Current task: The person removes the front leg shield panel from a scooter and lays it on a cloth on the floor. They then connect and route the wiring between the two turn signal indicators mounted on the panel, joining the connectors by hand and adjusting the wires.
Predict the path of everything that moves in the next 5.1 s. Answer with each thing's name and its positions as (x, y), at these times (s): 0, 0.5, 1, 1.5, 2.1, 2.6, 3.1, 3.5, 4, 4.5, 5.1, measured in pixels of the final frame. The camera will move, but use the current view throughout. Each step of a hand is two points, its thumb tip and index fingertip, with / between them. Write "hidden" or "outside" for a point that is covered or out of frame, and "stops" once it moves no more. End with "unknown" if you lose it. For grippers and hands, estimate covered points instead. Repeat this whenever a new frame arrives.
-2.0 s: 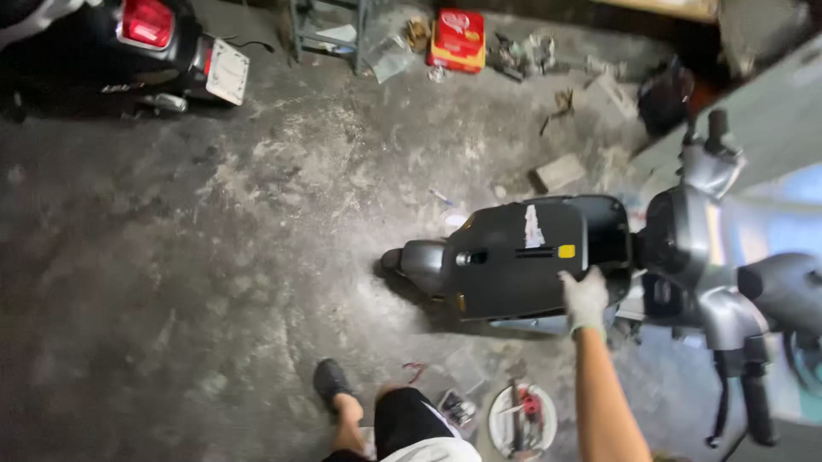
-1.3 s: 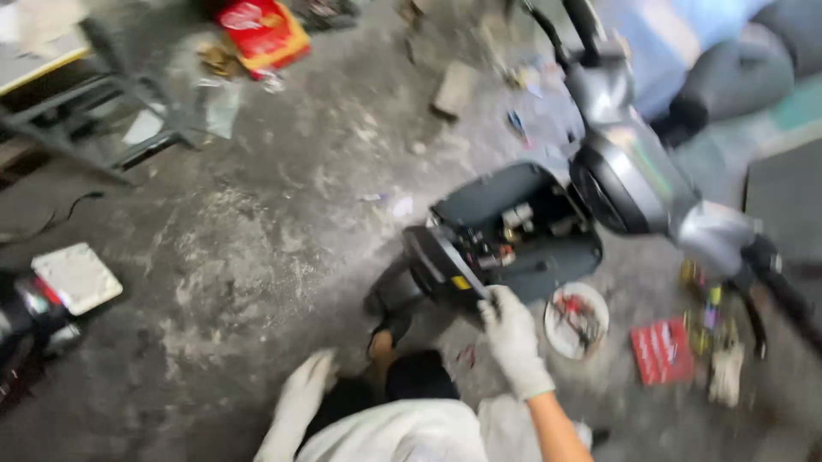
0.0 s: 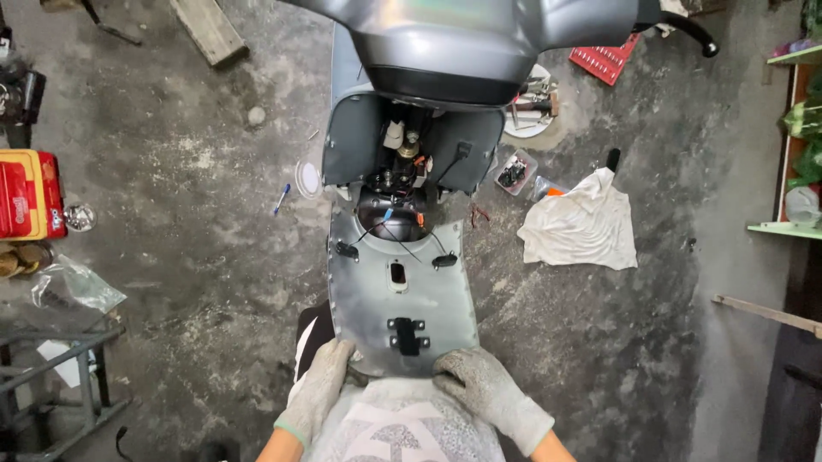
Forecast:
left hand: (348, 354)/(355, 354) (347, 348)/(321, 315) (389, 217)/(381, 209) (383, 215)/(383, 216) (383, 211)/(383, 215) (385, 208)/(384, 215) (382, 207)/(374, 212) (369, 205)/(370, 213) (372, 203)/(364, 198) (409, 227)/(412, 231) (410, 219)/(418, 213)
right hand: (441, 376)/(440, 367) (415, 203)/(408, 203) (397, 216)/(393, 213) (395, 212)/(389, 215) (385, 212)/(381, 217) (386, 210)/(380, 215) (383, 211)/(377, 217) (383, 205)/(377, 213) (446, 217)/(444, 213) (426, 213)/(422, 204) (419, 211)/(417, 206)

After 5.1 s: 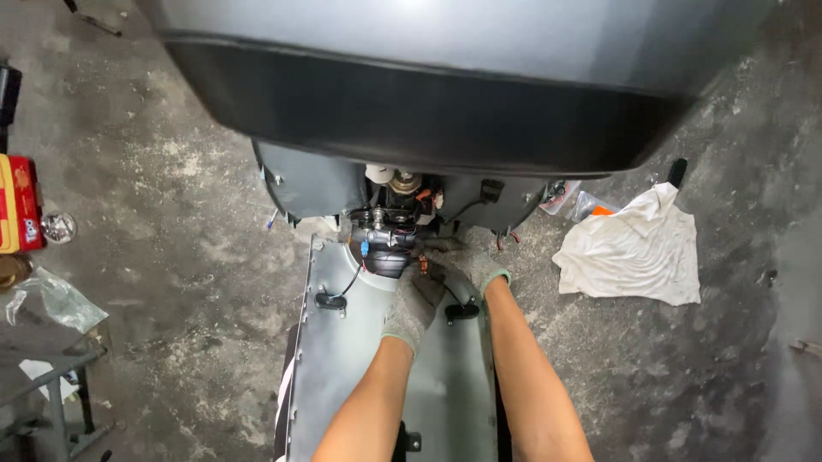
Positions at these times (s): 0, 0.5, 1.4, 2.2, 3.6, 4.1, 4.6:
grey scooter leg shield panel: (392, 372) (392, 372) (392, 372) (384, 364) outside outside (639, 359)
left hand: (416, 265)/(427, 256) (418, 262)/(424, 258) (409, 269)/(416, 269) (427, 294)/(420, 275) outside outside (591, 321)/(585, 322)
right hand: (428, 255)/(427, 245) (433, 274)/(423, 256) (429, 269)/(434, 252) (452, 277)/(454, 255) outside unknown

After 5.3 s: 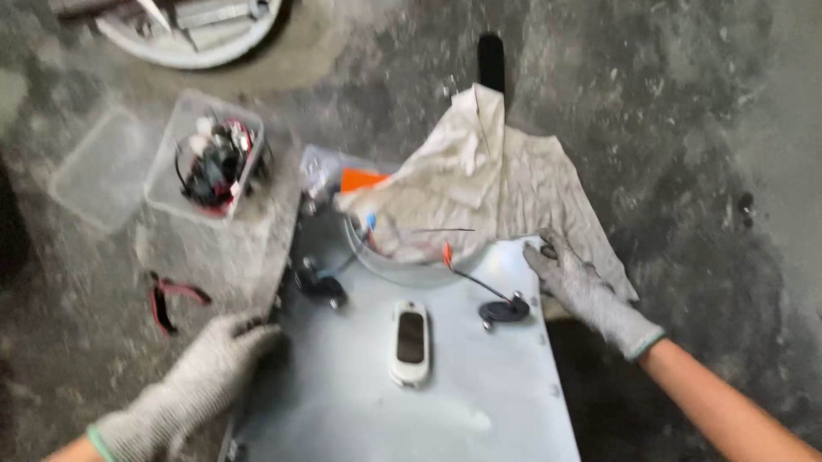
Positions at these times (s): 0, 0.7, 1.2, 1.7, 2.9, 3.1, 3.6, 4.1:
grey scooter leg shield panel: (408, 398) (425, 204) (447, 203) (462, 195) (453, 193) stops
left hand: (281, 333)/(281, 338) (510, 134)/(517, 133) (541, 222)/(548, 212) (347, 278)/(360, 239) (194, 295)/(137, 317) (213, 286)/(180, 282) (414, 292)/(411, 284) (430, 294)/(433, 291)
right hand: (522, 255)/(544, 230) (536, 373)/(522, 364) (520, 366)/(512, 350) (508, 318)/(546, 270) (545, 287)/(549, 283) (524, 312)/(528, 310) (446, 356)/(444, 343) (469, 319)/(449, 319)

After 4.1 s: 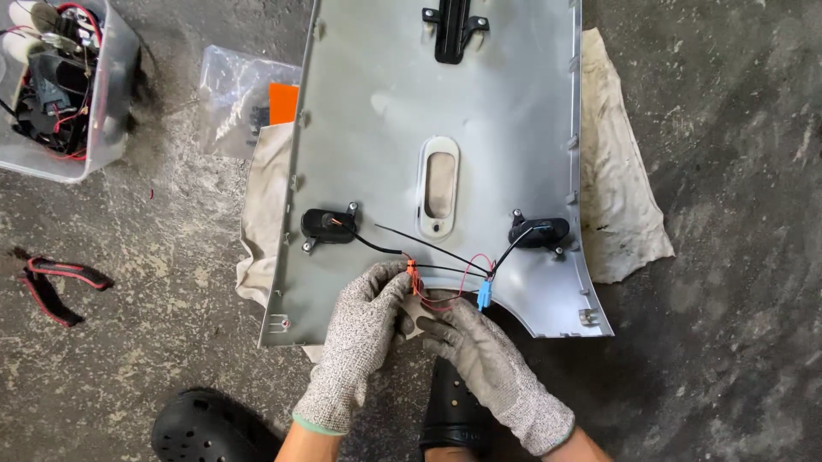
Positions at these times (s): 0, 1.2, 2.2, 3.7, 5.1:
left hand: (408, 278)/(414, 270) (401, 285)/(413, 276) (402, 282)/(413, 282) (473, 292)/(473, 251) (476, 296)/(473, 255)
right hand: (462, 305)/(435, 300) (468, 320)/(456, 296) (492, 258)/(496, 237) (507, 255)/(494, 236) (498, 274)/(495, 247)

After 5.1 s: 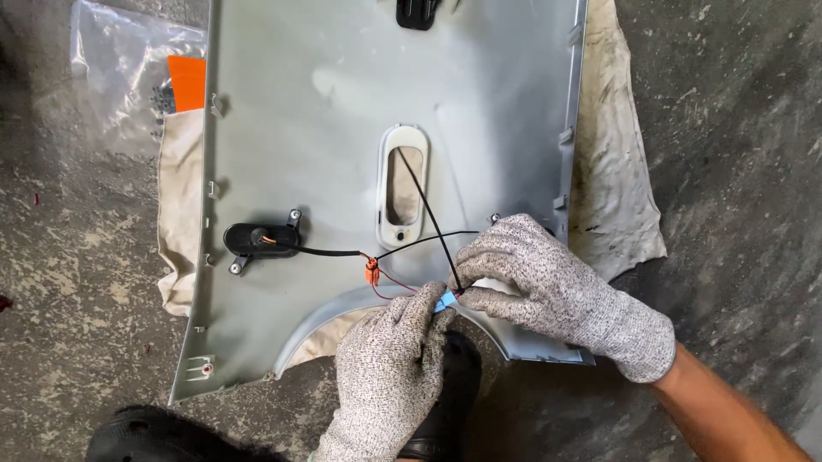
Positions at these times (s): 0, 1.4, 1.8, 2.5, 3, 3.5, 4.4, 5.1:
red-handled cutting pliers: outside outside outside outside outside (74, 337) (468, 324) (466, 320)
black zip tie: (429, 216) (417, 227) (411, 244) (444, 320) stops
left hand: (439, 334)/(437, 284) (458, 258)/(451, 282) (443, 257)/(455, 269) (403, 366)/(401, 333) outside (119, 359)/(80, 315) (481, 371)/(470, 315) (479, 369)/(468, 311)
right hand: (466, 308)/(464, 274) (482, 296)/(474, 260) (514, 307)/(511, 297) (476, 344)/(468, 324) (491, 337)/(482, 317) (508, 344)/(490, 322) (514, 338)/(495, 320) (510, 338)/(501, 310)

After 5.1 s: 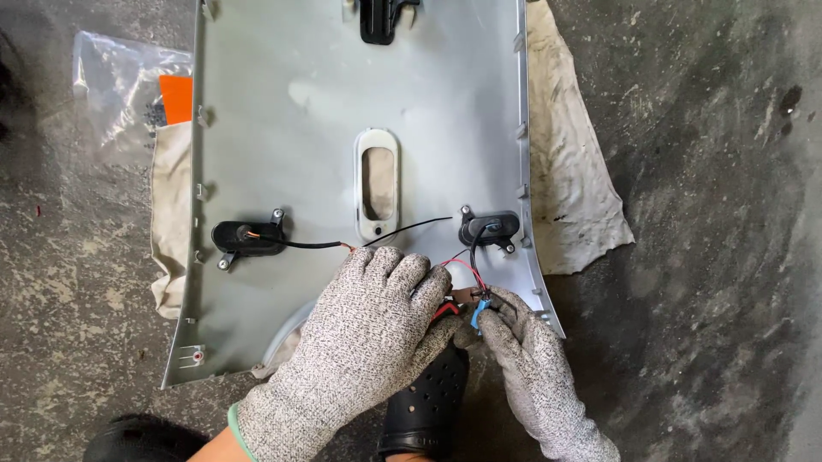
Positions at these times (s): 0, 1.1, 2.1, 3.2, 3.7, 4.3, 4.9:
grey scooter leg shield panel: (376, 118) (376, 118) (376, 118) (376, 118) (376, 118) (376, 118) (340, 125)
red-handled cutting pliers: (446, 307) (446, 322) (22, 350) stops
black zip tie: (409, 285) (409, 285) (409, 285) hidden outside outside outside
left hand: (448, 334)/(436, 283) (449, 349)/(424, 302) (472, 302)/(454, 239) unknown
right hand: (483, 315)/(475, 293) (479, 318)/(468, 303) (471, 321)/(461, 308) (463, 312)/(454, 294) (476, 288)/(469, 272) (491, 283)/(487, 262) (157, 212)/(102, 160)

